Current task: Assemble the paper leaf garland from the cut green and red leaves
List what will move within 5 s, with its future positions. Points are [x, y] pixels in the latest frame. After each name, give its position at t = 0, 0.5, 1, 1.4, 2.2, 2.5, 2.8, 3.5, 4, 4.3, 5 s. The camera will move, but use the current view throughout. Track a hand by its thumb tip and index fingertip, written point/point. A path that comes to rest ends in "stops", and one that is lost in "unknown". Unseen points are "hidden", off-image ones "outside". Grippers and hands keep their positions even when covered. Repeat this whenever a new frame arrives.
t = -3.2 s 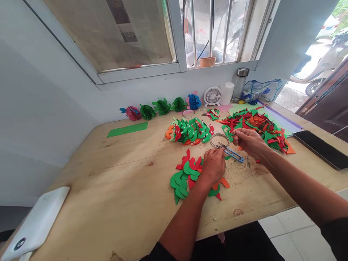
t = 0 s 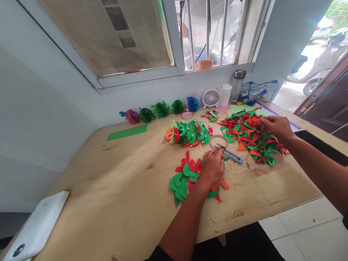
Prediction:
curved green paper leaf: hidden hidden hidden hidden hidden hidden hidden hidden [225, 158] [220, 151] [214, 156]
left hand: [222, 160]/[226, 153] [222, 160]/[225, 152] [222, 160]/[226, 153] [222, 160]/[226, 153] [222, 160]/[226, 153] [222, 160]/[226, 154] [223, 160]/[226, 153] [222, 161]/[226, 152] [221, 160]/[226, 157] [216, 154]/[219, 154] [212, 147]/[209, 147]
right hand: [259, 121]/[258, 123] [252, 122]/[251, 122] [254, 126]/[254, 127] [253, 125]/[256, 128] [257, 127]/[253, 127] [257, 124]/[254, 122] unknown

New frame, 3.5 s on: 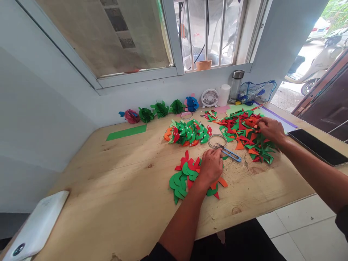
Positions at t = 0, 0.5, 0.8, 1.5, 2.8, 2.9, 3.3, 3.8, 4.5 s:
blue-handled thread snips: [229, 153] [229, 153] [229, 153] [229, 153] [229, 153] [229, 153] [228, 149] [239, 144] [251, 130]
curved green paper leaf: hidden [223, 157] [219, 150] [213, 155] [213, 157] [212, 155] [214, 160] [215, 165] [215, 165]
left hand: [221, 159]/[225, 151] [219, 158]/[224, 156] [215, 153]/[217, 152] [211, 146]/[208, 146] [209, 150]/[208, 151] [208, 151]/[207, 150] [210, 156]/[210, 152] [206, 156]/[207, 157] [219, 152]/[221, 150]
right hand: [259, 123]/[256, 125] [258, 121]/[253, 121] [238, 131]/[241, 134] [215, 139]/[213, 145] [225, 142]/[226, 144] [223, 147]/[225, 147] [224, 151]/[222, 146] [225, 139]/[223, 137] [231, 134]/[230, 135]

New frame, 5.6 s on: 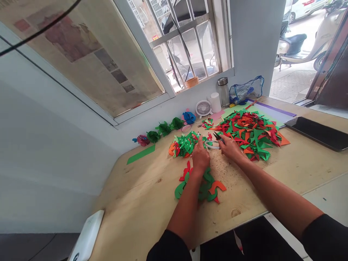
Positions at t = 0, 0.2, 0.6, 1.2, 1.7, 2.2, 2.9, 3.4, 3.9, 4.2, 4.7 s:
thin roll of white tape: [213, 145] [213, 146] [214, 142] [207, 143] [203, 145] [213, 147] [212, 144] [210, 144] [207, 145] [205, 145] [203, 146]
blue-handled thread snips: [219, 138] [219, 139] [222, 136] [215, 142] [210, 139] [212, 138] [214, 135] [215, 135] [211, 140] [213, 141] [211, 145]
left hand: [204, 151]/[202, 136] [206, 150]/[202, 132] [206, 151]/[205, 134] [199, 144]/[204, 143] [204, 149]/[207, 146] [211, 152]/[214, 153] [211, 153]/[213, 153] [213, 155]/[215, 155] [209, 153]/[212, 153] [207, 152]/[209, 151] [207, 151]/[209, 150]
right hand: [219, 142]/[217, 143] [219, 142]/[217, 143] [220, 139]/[220, 140] [213, 140]/[213, 142] [211, 142]/[210, 143] [212, 141]/[210, 137] [215, 139]/[212, 136] [215, 139]/[213, 137] [210, 145]/[209, 138] [211, 145]/[210, 143] [209, 148]/[209, 146]

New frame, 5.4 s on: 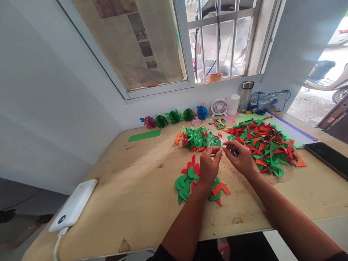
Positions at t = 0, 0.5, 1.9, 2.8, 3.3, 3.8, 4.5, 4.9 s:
thin roll of white tape: [215, 145] [216, 146] [219, 152] stops
blue-handled thread snips: [233, 149] [232, 148] [238, 145] [240, 144] [241, 141] [227, 148] stops
right hand: [224, 150]/[224, 147] [223, 150]/[226, 150] [229, 143]/[227, 146] [228, 145]/[230, 147] [232, 141]/[230, 138] [225, 144]/[223, 155] [224, 146]/[222, 157] [223, 147]/[224, 158]

